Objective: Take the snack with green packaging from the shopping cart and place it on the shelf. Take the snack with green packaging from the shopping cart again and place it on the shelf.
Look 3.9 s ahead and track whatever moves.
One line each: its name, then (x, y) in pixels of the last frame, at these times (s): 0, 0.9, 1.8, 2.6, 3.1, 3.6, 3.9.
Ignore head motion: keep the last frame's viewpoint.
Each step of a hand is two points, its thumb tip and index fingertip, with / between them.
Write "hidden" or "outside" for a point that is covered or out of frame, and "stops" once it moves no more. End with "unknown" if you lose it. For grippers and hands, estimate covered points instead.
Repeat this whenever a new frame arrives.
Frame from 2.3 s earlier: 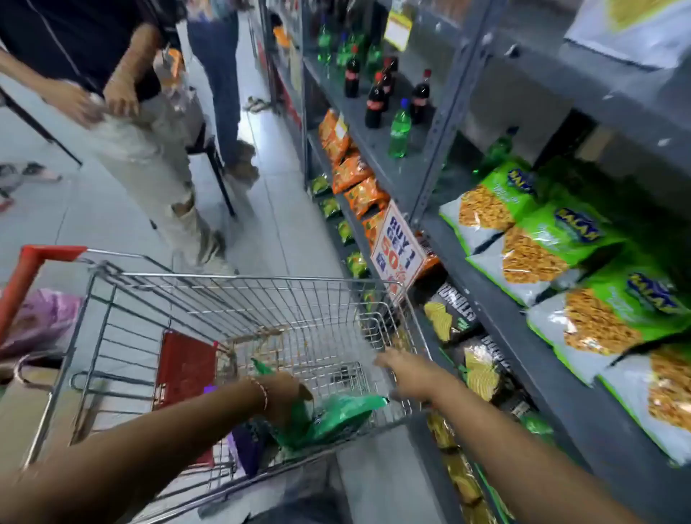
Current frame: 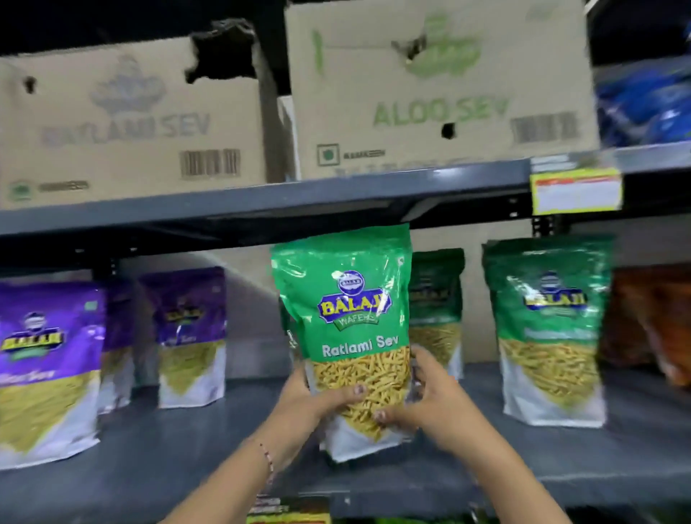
green Balaji Ratlami Sev pouch: (351, 337) (404, 336) hidden hidden hidden hidden hidden
left hand: (364, 403)/(344, 366) (412, 384)/(392, 354) unknown
right hand: (377, 427)/(388, 365) (415, 405)/(433, 379) outside unknown

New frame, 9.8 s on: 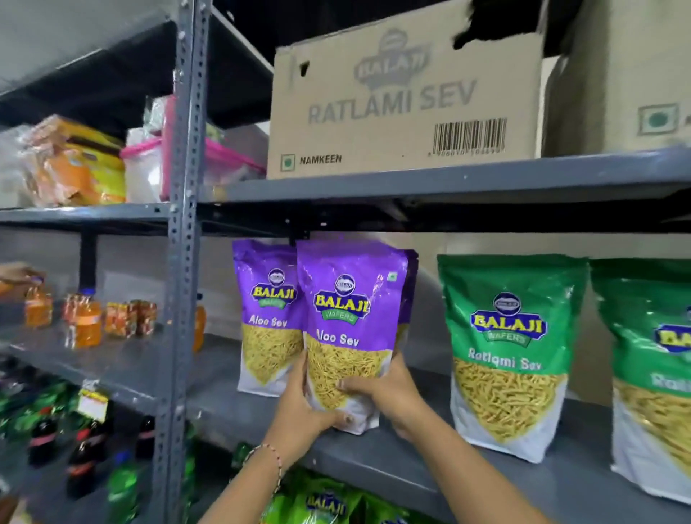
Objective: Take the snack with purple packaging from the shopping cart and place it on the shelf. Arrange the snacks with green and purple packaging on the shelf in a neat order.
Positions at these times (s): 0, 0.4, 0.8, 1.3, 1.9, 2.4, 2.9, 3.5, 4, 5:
green Balaji Ratlami Sev pouch: (661, 373) (661, 373) (661, 373) (661, 373) outside outside outside stops
green Balaji Ratlami Sev pouch: (507, 354) (507, 354) (507, 354) (507, 354) (507, 354) (507, 354) (507, 354) (510, 351) (534, 355) (557, 354)
left hand: (354, 427)/(321, 348) (350, 407)/(313, 341) (356, 409)/(314, 345) (646, 409)/(648, 408) outside/(667, 423) outside outside/(649, 385) (489, 381)/(482, 377) (522, 392)/(502, 377) (401, 367)/(377, 341)
right hand: (336, 389)/(366, 350) (336, 383)/(361, 351) (386, 390)/(415, 357) outside outside outside outside (541, 431)/(543, 387) (560, 429)/(562, 388) (577, 415)/(603, 372)

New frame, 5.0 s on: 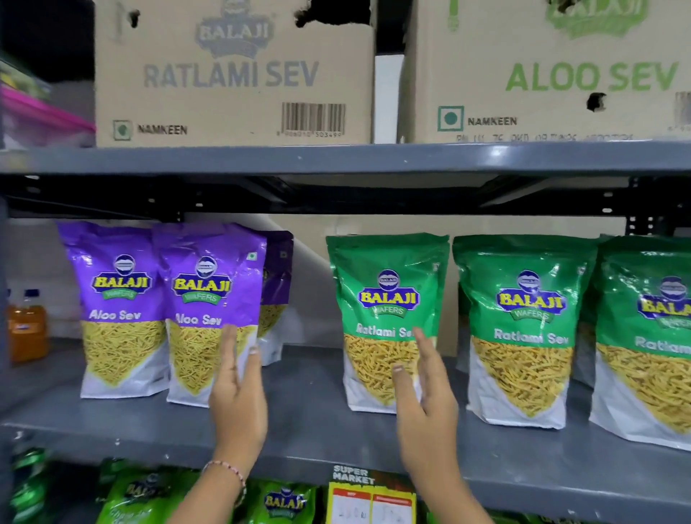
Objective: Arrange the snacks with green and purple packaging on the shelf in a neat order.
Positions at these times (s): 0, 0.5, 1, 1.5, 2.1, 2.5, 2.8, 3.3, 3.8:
purple Balaji Aloo Sev pouch: (211, 313) (207, 314) (222, 313) (220, 313) (248, 304) stops
left hand: (253, 347)/(232, 325) (188, 349)/(201, 353) (207, 359)/(205, 355) (209, 358)/(206, 355) (250, 334)/(242, 307) (324, 270)/(331, 280) (333, 253)/(337, 258) (332, 247)/(332, 250) (337, 265)/(323, 254)
right hand: (397, 368)/(415, 330) (211, 387)/(228, 349) (229, 381)/(250, 341) (226, 376)/(267, 340) (422, 358)/(435, 321) (425, 403)/(422, 410) (425, 398)/(432, 404) (435, 396)/(441, 402) (436, 393)/(430, 401)

